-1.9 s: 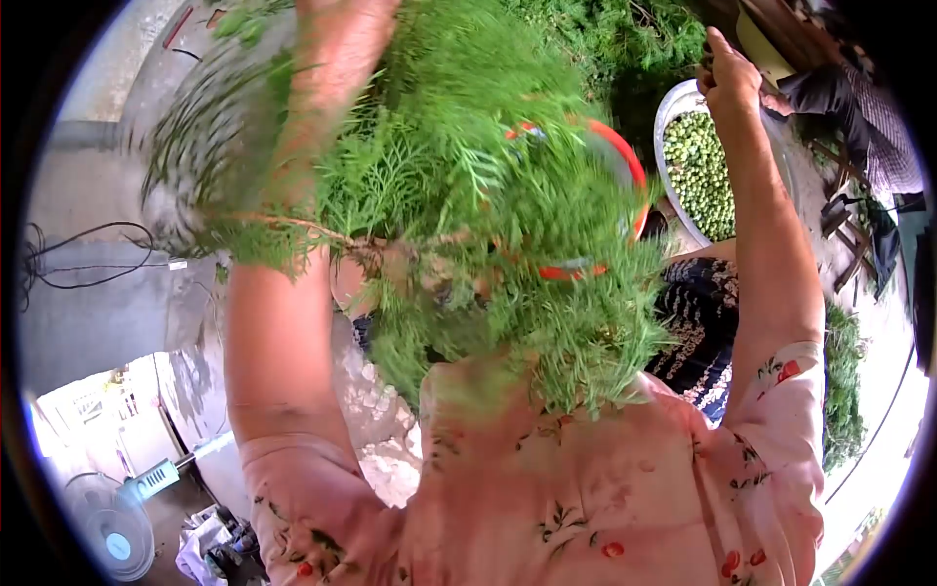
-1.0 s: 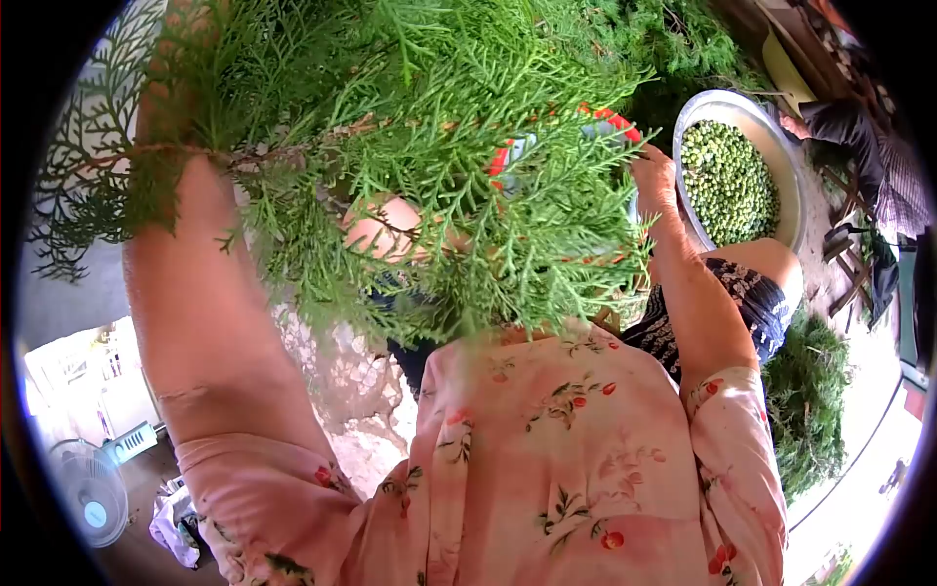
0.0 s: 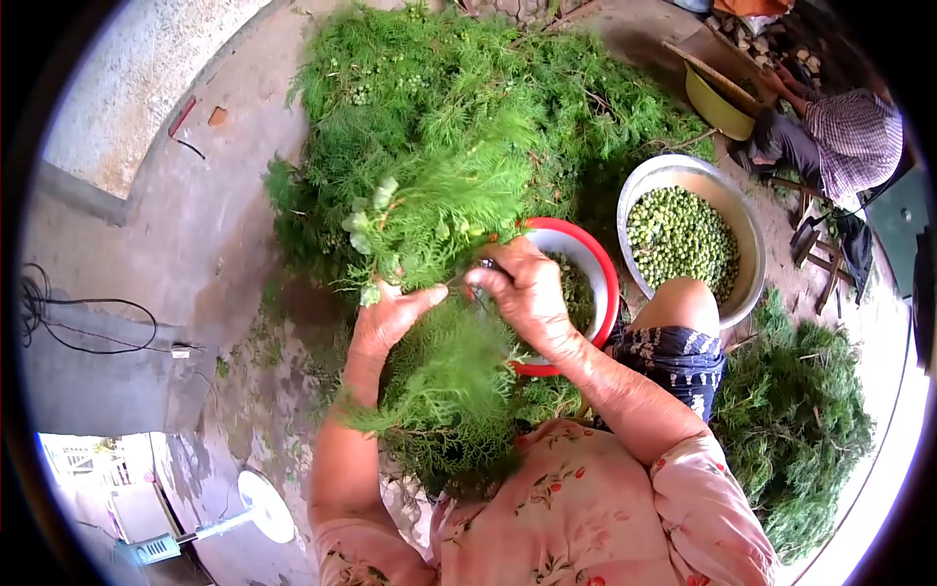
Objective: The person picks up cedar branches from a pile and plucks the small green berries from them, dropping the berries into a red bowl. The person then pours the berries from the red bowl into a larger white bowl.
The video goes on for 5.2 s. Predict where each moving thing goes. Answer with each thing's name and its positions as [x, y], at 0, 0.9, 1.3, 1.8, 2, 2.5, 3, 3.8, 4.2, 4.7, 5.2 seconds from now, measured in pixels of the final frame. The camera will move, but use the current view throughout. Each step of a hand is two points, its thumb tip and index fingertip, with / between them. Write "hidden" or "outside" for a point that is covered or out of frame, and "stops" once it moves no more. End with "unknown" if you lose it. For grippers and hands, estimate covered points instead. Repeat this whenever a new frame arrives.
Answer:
cedar branch with green berries: [436, 286] [445, 288] [443, 290] [440, 289] [435, 289] [443, 291] [435, 290] [440, 284] [455, 286] [442, 287] [443, 287]
left hand: [442, 290]/[430, 263] [443, 302]/[428, 294] [445, 304]/[417, 289] [441, 304]/[422, 289] [434, 302]/[418, 283] [444, 306]/[419, 299] [436, 302]/[419, 283] [415, 298]/[419, 283] [427, 291]/[424, 283] stops
right hand: [473, 278]/[487, 252] [486, 290]/[485, 285] [497, 266]/[494, 270] [496, 287]/[500, 285] [518, 272]/[514, 273] [488, 261]/[488, 268] [546, 266]/[546, 264] [528, 254]/[526, 244] [454, 283]/[434, 255] [474, 248]/[468, 243] [461, 300]/[458, 290]

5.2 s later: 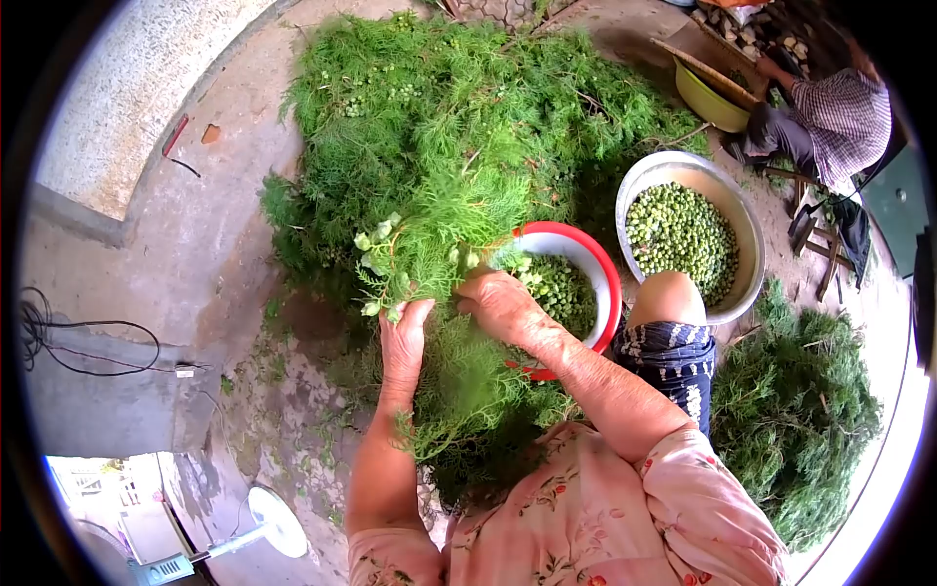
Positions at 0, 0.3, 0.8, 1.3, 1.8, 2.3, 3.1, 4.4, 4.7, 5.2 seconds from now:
cedar branch with green berries: [447, 296] [453, 297] [453, 296] [457, 299] [459, 311] [459, 311] [455, 308] [451, 312] stops
left hand: [426, 299]/[430, 293] [426, 297]/[429, 283] [437, 284]/[425, 281] [444, 288]/[437, 291] [472, 292]/[464, 295] [455, 291]/[451, 291] [451, 292]/[449, 293] [460, 304]/[454, 295] [453, 290]/[451, 286] [463, 297]/[457, 289]
right hand: [465, 308]/[461, 298] [478, 281]/[479, 271] [483, 289]/[481, 279] [480, 312]/[472, 296] [499, 326]/[495, 311] [520, 295]/[521, 295] [482, 307]/[486, 308] [472, 346]/[486, 369] [488, 383]/[490, 399] [506, 286]/[486, 315]

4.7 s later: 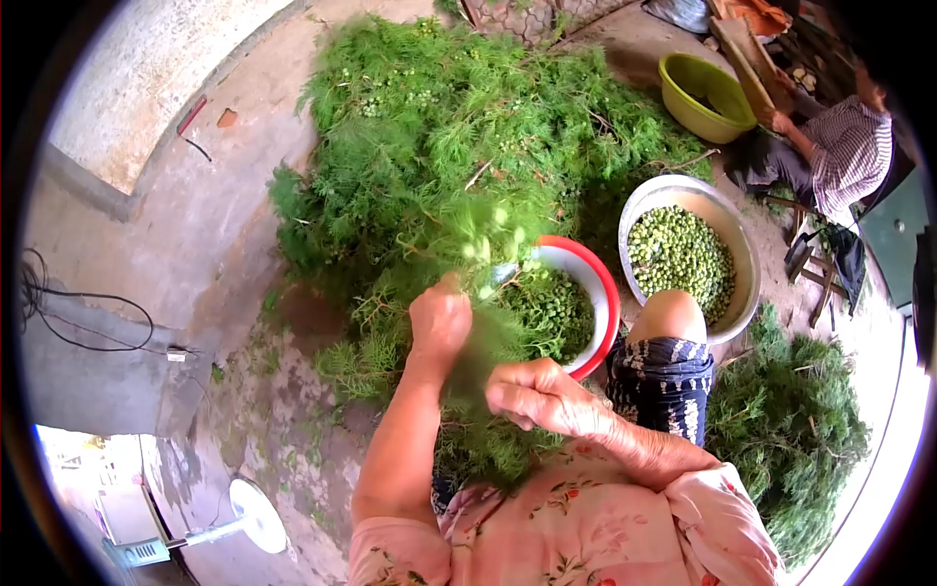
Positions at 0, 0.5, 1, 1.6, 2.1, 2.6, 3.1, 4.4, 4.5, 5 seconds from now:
left hand: [463, 291]/[461, 287] [472, 299]/[467, 291] [472, 298]/[464, 293] [464, 297]/[463, 296] [464, 290]/[452, 288] [455, 297]/[451, 292] [456, 309]/[456, 305] [443, 296]/[451, 283] [444, 295]/[452, 283] [464, 303]/[460, 291]
right hand: [497, 379]/[497, 396] [520, 287]/[497, 315] [488, 328]/[485, 345] [520, 281]/[515, 301] [521, 302]/[529, 328] [579, 283]/[576, 274] [556, 256]/[556, 234] [507, 325]/[509, 321] [510, 327]/[518, 328] [522, 343]/[515, 333]

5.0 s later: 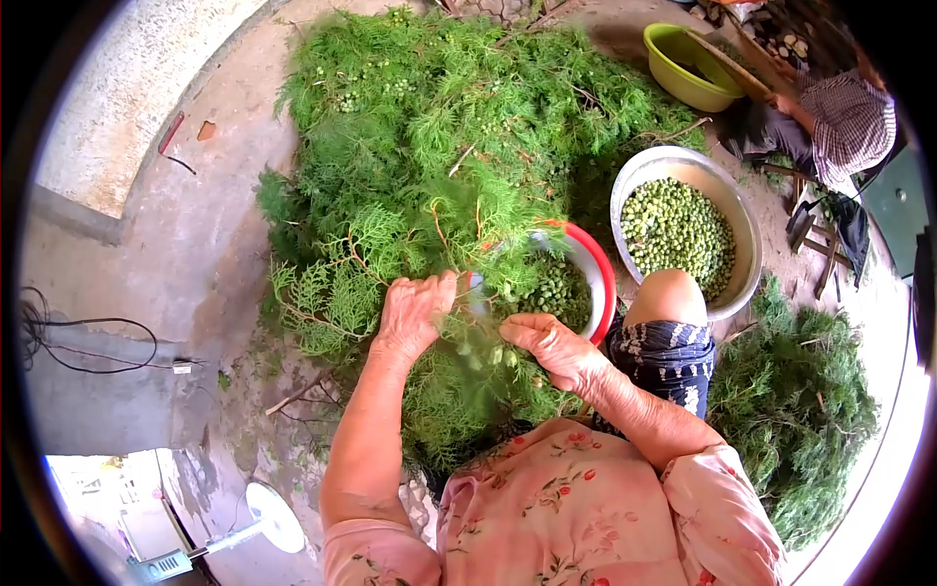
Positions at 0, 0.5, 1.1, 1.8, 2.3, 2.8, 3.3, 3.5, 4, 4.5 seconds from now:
left hand: [445, 296]/[441, 284] [414, 287]/[418, 275] [425, 291]/[429, 284] [431, 294]/[435, 285] [434, 294]/[438, 286] [438, 294]/[441, 289] [440, 297]/[442, 293] [438, 300]/[443, 292] [405, 303]/[409, 289] [418, 300]/[423, 284]
right hand: [504, 335]/[500, 324] [547, 352]/[545, 364] [554, 284]/[552, 273] [510, 308]/[510, 300] [517, 303]/[513, 294] [523, 301]/[508, 286] [528, 316]/[526, 308] [527, 325]/[529, 324] [567, 298]/[557, 301] [538, 290]/[529, 291]

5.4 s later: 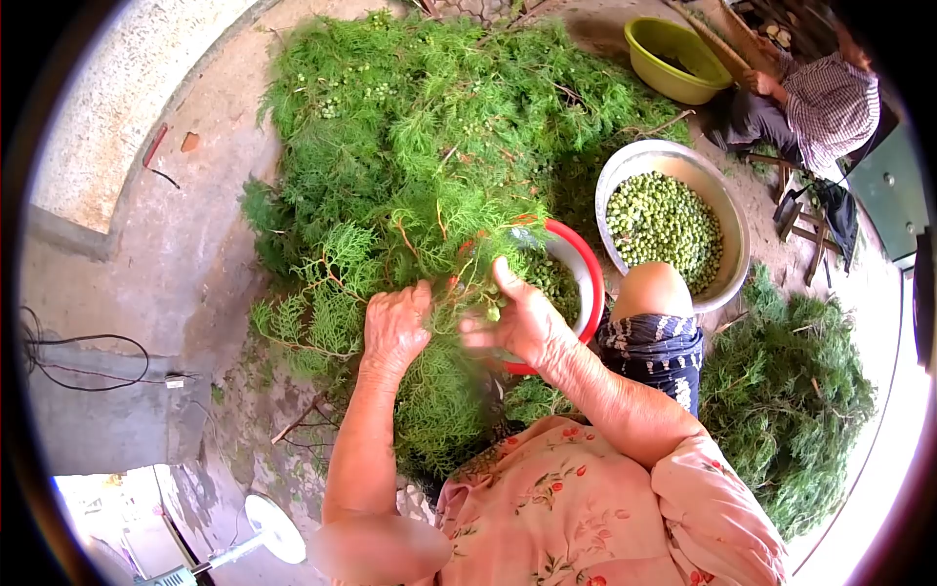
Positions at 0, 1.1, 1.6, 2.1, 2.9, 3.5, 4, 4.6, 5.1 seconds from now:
cedar branch with green berries: [414, 300] [415, 304] [403, 300] [414, 300] [428, 299] [432, 299] [436, 306] stops
left hand: [418, 303]/[422, 287] [420, 300]/[420, 288] [402, 301]/[401, 290] [424, 289]/[411, 284] [438, 285]/[418, 290] [440, 288]/[432, 286] [427, 299]/[425, 290] [448, 302]/[431, 295] [446, 298]/[434, 290]
right hand: [496, 262]/[469, 279] [469, 346]/[472, 361] [524, 319]/[524, 302] [517, 304]/[517, 292] [484, 268]/[483, 263] [485, 271]/[476, 250] [510, 321]/[493, 301] [531, 345]/[536, 359] [551, 366]/[553, 384]

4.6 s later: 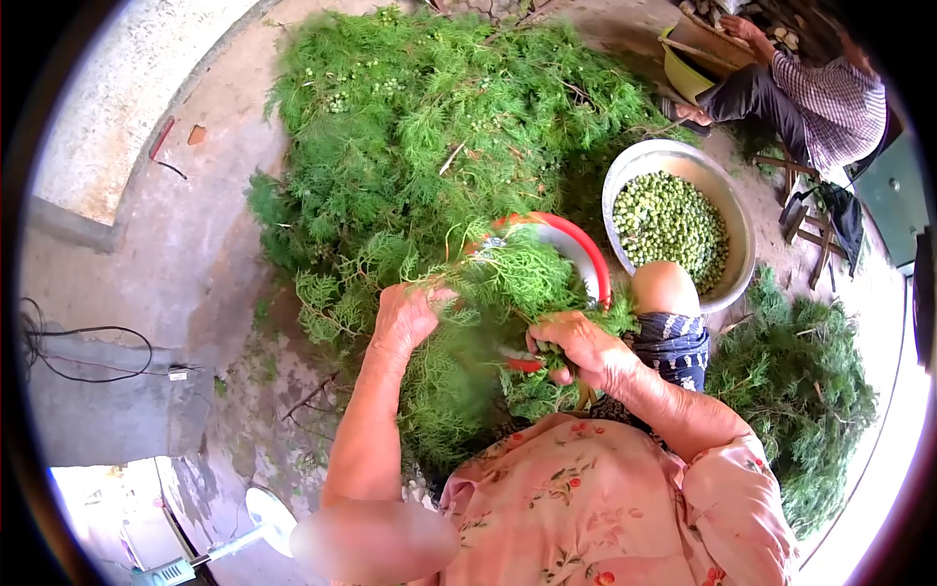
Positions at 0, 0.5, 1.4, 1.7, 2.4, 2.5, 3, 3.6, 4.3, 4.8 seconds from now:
cedar branch with green berries: [447, 308] [447, 305] [428, 297] [425, 297] [433, 299] [435, 300] [422, 300] [430, 299] [438, 295] [446, 293]
left hand: [455, 297]/[438, 290] [453, 293]/[441, 285] [421, 286]/[410, 281] [421, 280]/[410, 278] [431, 285]/[416, 280] [431, 286]/[416, 281] [415, 286]/[402, 284] [426, 286]/[409, 280] [440, 282]/[420, 278] [452, 280]/[432, 273]
right hand: [537, 341]/[542, 355] [557, 363]/[559, 381] [552, 289]/[548, 277] [532, 289]/[541, 260] [504, 302]/[509, 293] [518, 294]/[520, 284] [546, 277]/[554, 262] [523, 296]/[520, 291] [548, 281]/[546, 280] [552, 279]/[552, 280]

